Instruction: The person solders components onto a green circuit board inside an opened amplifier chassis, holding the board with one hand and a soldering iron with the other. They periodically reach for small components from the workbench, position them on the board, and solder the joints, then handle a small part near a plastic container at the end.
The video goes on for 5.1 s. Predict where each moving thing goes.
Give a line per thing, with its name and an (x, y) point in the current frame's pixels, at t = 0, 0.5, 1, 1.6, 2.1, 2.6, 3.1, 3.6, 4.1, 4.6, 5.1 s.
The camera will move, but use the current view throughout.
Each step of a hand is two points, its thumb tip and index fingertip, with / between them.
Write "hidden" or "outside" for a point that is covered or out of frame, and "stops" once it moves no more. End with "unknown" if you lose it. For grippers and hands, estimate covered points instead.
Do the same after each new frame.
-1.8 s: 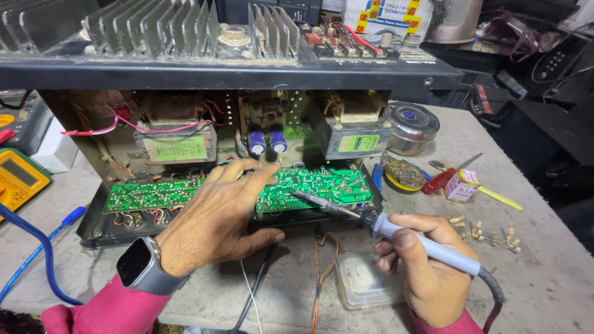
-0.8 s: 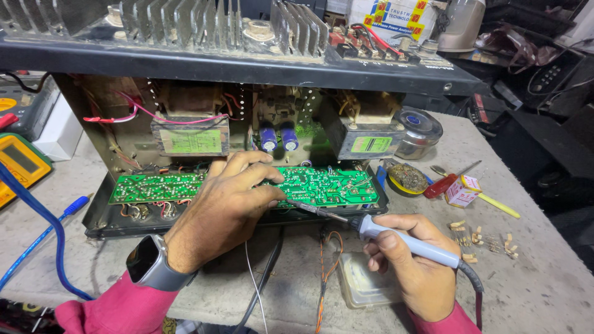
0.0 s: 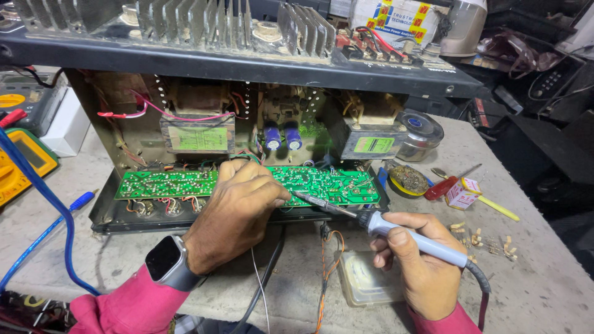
soldering iron with pale blue handle: (377, 223) (379, 223) (392, 232) (388, 232) (382, 229) (381, 234) (378, 234) (517, 282) outside outside outside
left hand: (273, 205)/(284, 200) (274, 204)/(288, 199) (280, 205)/(290, 200) (279, 204)/(288, 200) (274, 202)/(286, 198) (273, 204)/(285, 198) (276, 214)/(288, 201) (263, 214)/(277, 198) (309, 280)/(311, 286) (348, 270)/(350, 263) (467, 272)/(476, 262)
right hand: (397, 230)/(390, 221) (399, 231)/(391, 220) (422, 236)/(407, 227) (414, 233)/(402, 226) (404, 230)/(394, 225) (398, 239)/(392, 235) (388, 244)/(388, 232) (565, 303)/(546, 284) outside outside outside

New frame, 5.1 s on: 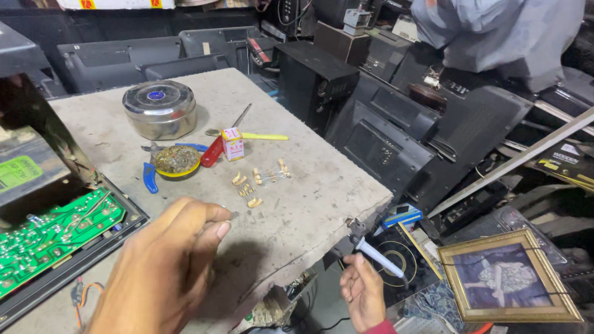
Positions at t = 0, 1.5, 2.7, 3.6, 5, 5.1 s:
paper-taped strip of resistors: (247, 191) (247, 191) (247, 191) (254, 190) (240, 220) (247, 221)
left hand: (222, 228)/(226, 214) (220, 207)/(223, 196) (229, 217)/(223, 205) (233, 226)/(231, 206) (232, 210)/(232, 210) (240, 217)/(236, 206)
right hand: (359, 261)/(348, 262) (299, 185)/(303, 174) (279, 197)/(278, 191) (268, 185)/(273, 185) (266, 188)/(265, 193) (264, 190)/(263, 196)

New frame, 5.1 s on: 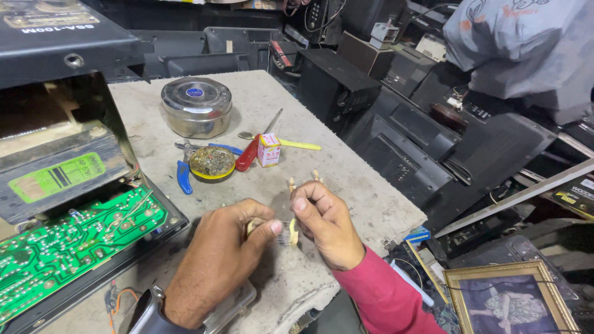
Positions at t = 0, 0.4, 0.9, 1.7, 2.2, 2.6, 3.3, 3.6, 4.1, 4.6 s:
paper-taped strip of resistors: (281, 233) (277, 235) (298, 200) (290, 211) (284, 219) stops
single small resistor: hidden (283, 214) (327, 182) (281, 233) (246, 260) (218, 283) (203, 309) (247, 267) (305, 220) (298, 226)
left hand: (276, 228)/(269, 215) (287, 235)/(281, 234) (302, 193)/(293, 178) (275, 263)/(276, 246) (223, 309)/(222, 294) (199, 318)/(196, 317) (190, 332)/(184, 331) (226, 283)/(215, 276) (201, 159)/(202, 155) (205, 161)/(200, 154)
right hand: (299, 201)/(295, 206) (294, 206)/(289, 211) (344, 176)/(334, 182) (298, 224)/(304, 210) (268, 278)/(263, 229) (236, 290)/(236, 268) (225, 304)/(222, 298) (265, 249)/(262, 245) (316, 216)/(315, 210) (307, 222)/(307, 215)

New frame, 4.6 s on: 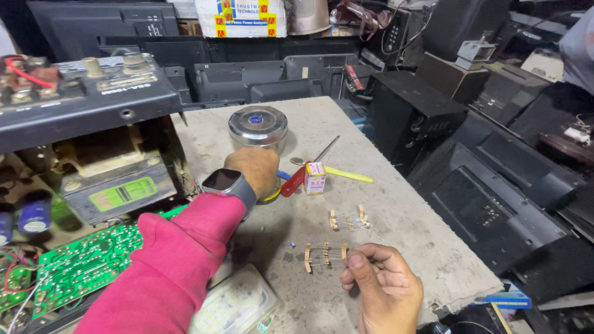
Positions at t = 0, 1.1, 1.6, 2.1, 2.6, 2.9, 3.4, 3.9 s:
left hand: (266, 181)/(263, 174) (81, 263)/(76, 263) (71, 286)/(67, 285) (78, 289)/(75, 292) (81, 292)/(81, 292) stops

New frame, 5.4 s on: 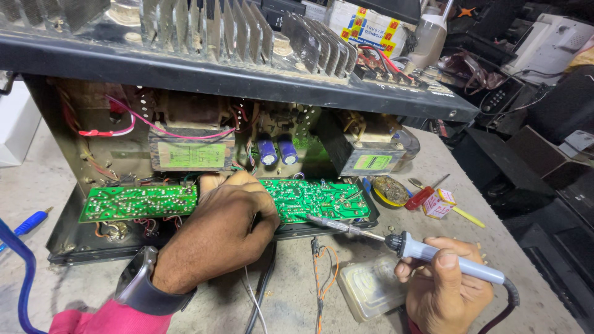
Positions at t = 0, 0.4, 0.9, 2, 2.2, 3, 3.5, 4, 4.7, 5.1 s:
soldering iron with pale blue handle: (408, 245) (409, 245) (409, 240) (402, 251) (402, 251) (403, 251) (403, 251) (403, 250) (362, 242) (359, 236)
left hand: (269, 225)/(267, 228) (271, 225)/(268, 227) (252, 224)/(277, 216) (251, 227)/(265, 218) (250, 227)/(263, 219) (252, 226)/(262, 217) (255, 226)/(263, 219) (256, 227)/(262, 220) (260, 220)/(269, 214) (261, 221)/(269, 212)
right hand: (449, 256)/(432, 248) (450, 255)/(433, 249) (448, 250)/(433, 242) (440, 262)/(423, 254) (439, 262)/(423, 254) (440, 263)/(424, 253) (442, 264)/(424, 257) (441, 262)/(425, 252) (386, 249)/(382, 241) (383, 242)/(378, 235)

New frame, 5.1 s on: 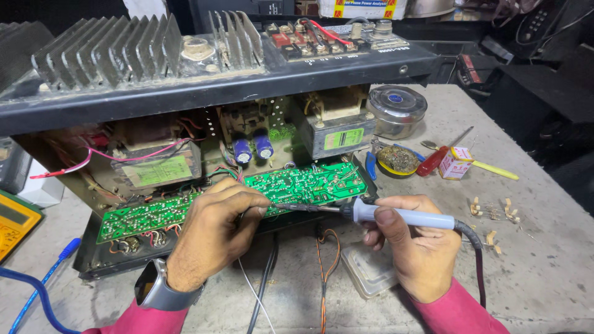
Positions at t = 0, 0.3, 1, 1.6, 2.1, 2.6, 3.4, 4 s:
soldering iron with pale blue handle: (362, 211) (359, 210) (360, 209) (369, 207) (383, 205) (413, 207) (407, 208) (388, 210)
right hand: (386, 212)/(383, 206) (383, 209)/(381, 204) (383, 209)/(380, 204) (396, 206)/(392, 200) (415, 204)/(407, 199) (456, 209)/(438, 208) (446, 210)/(430, 207) (424, 209)/(412, 202)

